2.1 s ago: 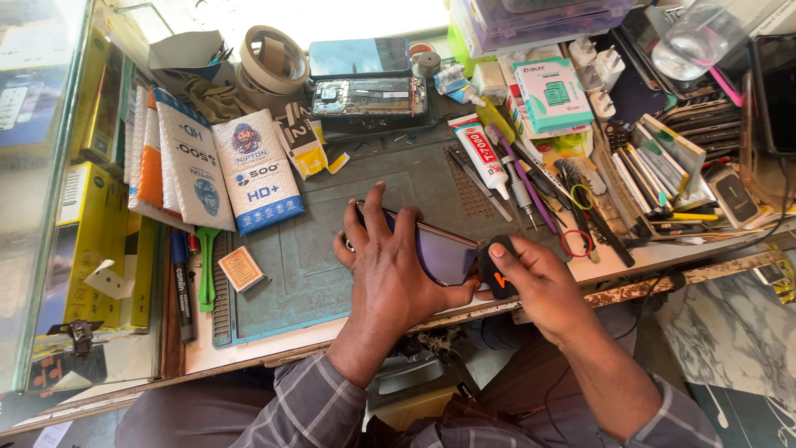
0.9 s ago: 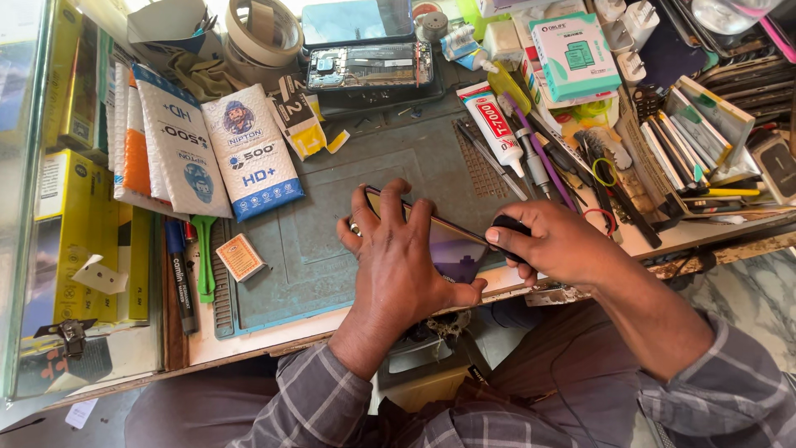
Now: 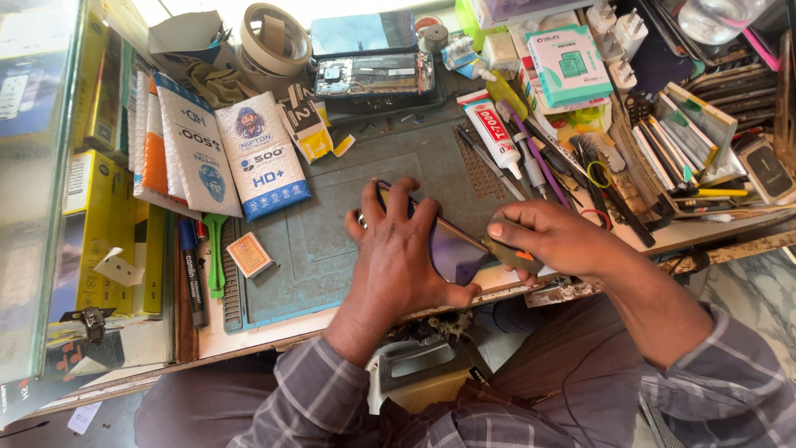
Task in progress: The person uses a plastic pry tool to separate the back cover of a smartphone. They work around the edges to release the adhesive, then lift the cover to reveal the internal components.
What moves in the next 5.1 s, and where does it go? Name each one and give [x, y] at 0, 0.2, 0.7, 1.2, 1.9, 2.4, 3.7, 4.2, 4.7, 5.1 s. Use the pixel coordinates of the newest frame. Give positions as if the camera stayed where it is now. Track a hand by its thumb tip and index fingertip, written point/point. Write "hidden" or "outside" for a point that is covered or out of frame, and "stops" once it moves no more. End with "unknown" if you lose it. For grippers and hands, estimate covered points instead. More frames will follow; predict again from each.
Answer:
black pry card with orange logo: [512, 255] [510, 254] [511, 254] [500, 244] [481, 233] [495, 242] [503, 279] [498, 280] [497, 284] [502, 291]
left hand: [470, 291]/[432, 217] [466, 294]/[432, 213] [468, 301]/[438, 211] [464, 303]/[440, 218] [465, 304]/[442, 215] [462, 303]/[444, 215] [465, 296]/[439, 210] [462, 295]/[434, 214] [460, 318]/[443, 212] [439, 314]/[448, 216]
right hand: [488, 233]/[500, 251] [489, 244]/[496, 261] [489, 249]/[488, 254] [481, 244]/[482, 251] [460, 225]/[463, 233] [474, 239]/[485, 250] [495, 261]/[487, 281] [484, 270]/[480, 284] [487, 268]/[483, 285] [493, 269]/[488, 290]

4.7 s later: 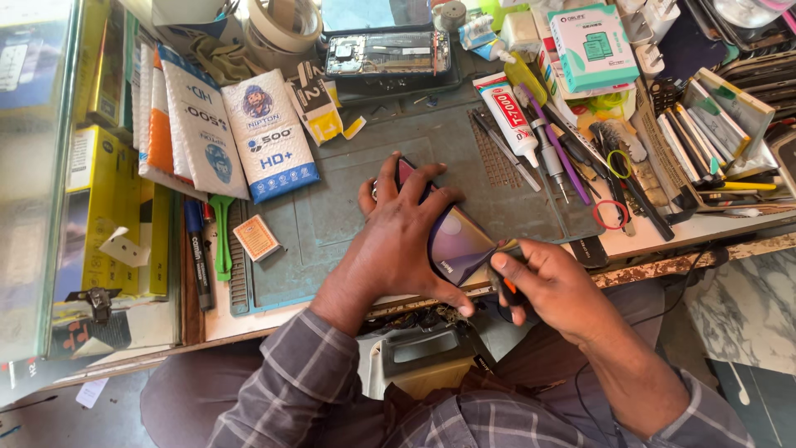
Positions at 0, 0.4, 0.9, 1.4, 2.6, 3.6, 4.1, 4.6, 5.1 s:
purple Redmi smartphone: [440, 223] [439, 228] [436, 229] [435, 228] [432, 225] [438, 208] [437, 210] [432, 203] [431, 215]
black pry card with orange logo: [507, 274] [512, 281] [499, 289] [506, 280] [493, 289] [519, 246] [516, 246] [507, 245] [520, 242]
left hand: [469, 307]/[456, 199] [447, 303]/[460, 203] [439, 301]/[458, 207] [457, 298]/[456, 203] [456, 298]/[449, 196] [476, 256]/[441, 180] [475, 256]/[441, 179] [474, 249]/[433, 173] [446, 250]/[429, 178]
right hand: [498, 257]/[493, 274] [504, 259]/[498, 280] [489, 270]/[484, 290] [507, 263]/[490, 273] [481, 277]/[478, 291] [509, 228]/[520, 255] [505, 239]/[503, 255] [502, 233]/[496, 252] [514, 226]/[504, 242]

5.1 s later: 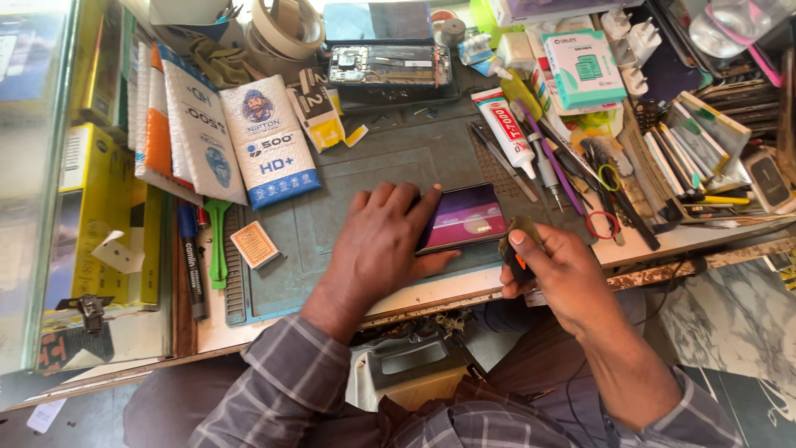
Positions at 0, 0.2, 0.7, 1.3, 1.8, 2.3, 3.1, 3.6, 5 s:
purple Redmi smartphone: [435, 223] [433, 221] [433, 220] [436, 232] [441, 228] [477, 217] [482, 371] [474, 367] [476, 360]
black pry card with orange logo: [520, 250] [514, 253] [479, 259] [526, 237] [527, 214] [559, 261] [572, 430] [560, 420] [595, 380]
left hand: [450, 258]/[435, 186] [455, 256]/[433, 185] [450, 254]/[428, 182] [444, 270]/[444, 190] [448, 270]/[448, 189] [457, 255]/[406, 156] [450, 349]/[455, 328] [440, 345]/[440, 323] [443, 352]/[433, 330]
right hand: [514, 234]/[504, 250] [505, 238]/[498, 257] [477, 243]/[469, 259] [521, 228]/[514, 237] [510, 202]/[512, 210] [547, 243]/[558, 232] [552, 425]/[549, 420] [573, 400]/[561, 394] [572, 375]/[574, 359]

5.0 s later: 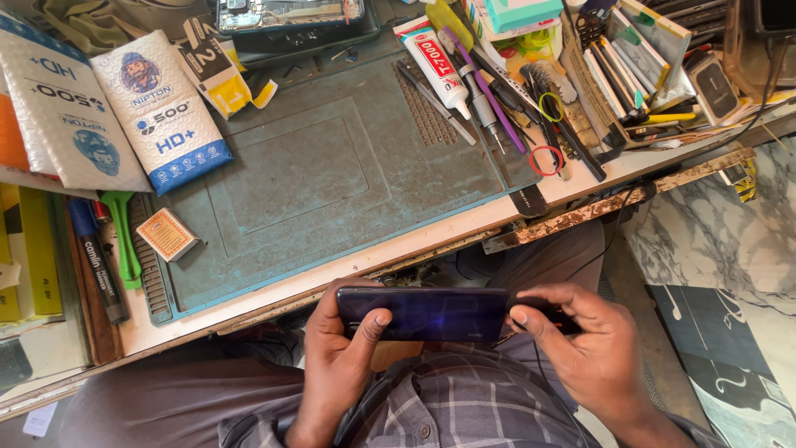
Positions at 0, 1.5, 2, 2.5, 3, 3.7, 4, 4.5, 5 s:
purple Redmi smartphone: [424, 314] [423, 338] [429, 335] [439, 340] [447, 345] stops
black pry card with orange logo: [542, 316] [518, 363] [508, 342] [493, 328] [489, 310] [495, 320] [485, 308] [475, 292] [468, 285]
left hand: [388, 311]/[378, 290] [414, 324]/[401, 314] [427, 324]/[413, 299] [435, 329]/[422, 300] [446, 337]/[436, 295] [463, 354]/[432, 307] [464, 352]/[428, 307] [470, 349]/[443, 301] [469, 353]/[448, 299]
right hand: [520, 314]/[521, 298] [486, 369]/[487, 362] [480, 355]/[482, 354] [466, 336]/[471, 335] [468, 321]/[471, 325] [481, 327]/[498, 341] [471, 312]/[492, 333] [466, 300]/[480, 318] [460, 294]/[473, 308]

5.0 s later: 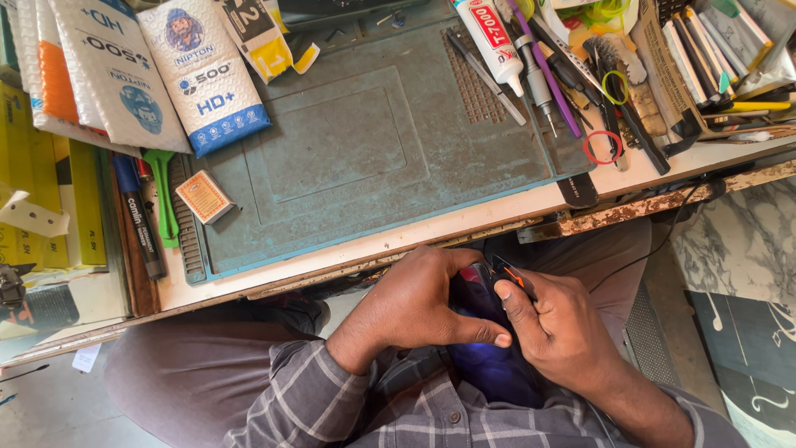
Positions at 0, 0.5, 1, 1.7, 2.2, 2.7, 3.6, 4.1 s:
purple Redmi smartphone: [485, 336] [474, 313] [457, 259] [459, 255] [455, 258] [454, 260] stops
black pry card with orange logo: [507, 279] [493, 242] [455, 166] [454, 147] [451, 153] [454, 157] [462, 163] [461, 161]
clear spray bottle: hidden hidden hidden [528, 192] [490, 214] [489, 197] outside outside
left hand: [504, 349]/[484, 290] [478, 309]/[454, 274] [452, 236]/[440, 205] [441, 211]/[445, 185] [445, 218]/[447, 186] [450, 197]/[446, 193] [449, 182]/[438, 201] [447, 176]/[431, 205]
right hand: [498, 287]/[509, 302] [653, 173]/[659, 163] [664, 85]/[683, 14] [551, 241]/[528, 97] [518, 247]/[472, 146] [510, 225]/[471, 131] [661, 139]/[730, 33] [709, 50]/outside

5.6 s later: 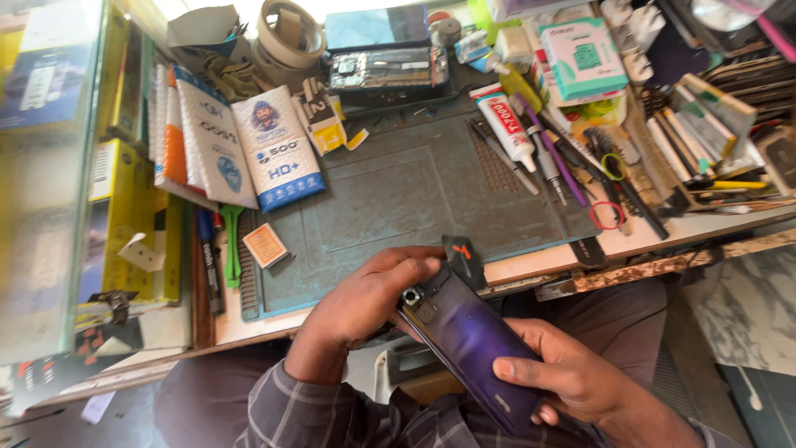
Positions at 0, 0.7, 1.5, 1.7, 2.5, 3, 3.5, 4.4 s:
purple Redmi smartphone: [473, 347] [472, 352] [461, 355] [465, 351] [471, 355] [467, 359] [497, 398] [506, 401]
black pry card with orange logo: [463, 261] [471, 264] [467, 268] [470, 266] [474, 268] [475, 273] [525, 336] [533, 358]
left hand: [427, 266]/[444, 258] [444, 277]/[456, 284] [454, 280]/[422, 295] [454, 280]/[425, 293] [468, 283]/[433, 294] [475, 303]/[451, 295] [526, 401]/[487, 337] [539, 409]/[496, 355]
right hand: [497, 367]/[474, 362] [492, 380]/[471, 372] [474, 383]/[455, 371] [477, 383]/[461, 369] [482, 383]/[475, 381] [479, 394]/[470, 385] [536, 354]/[523, 375] [526, 377]/[518, 390]

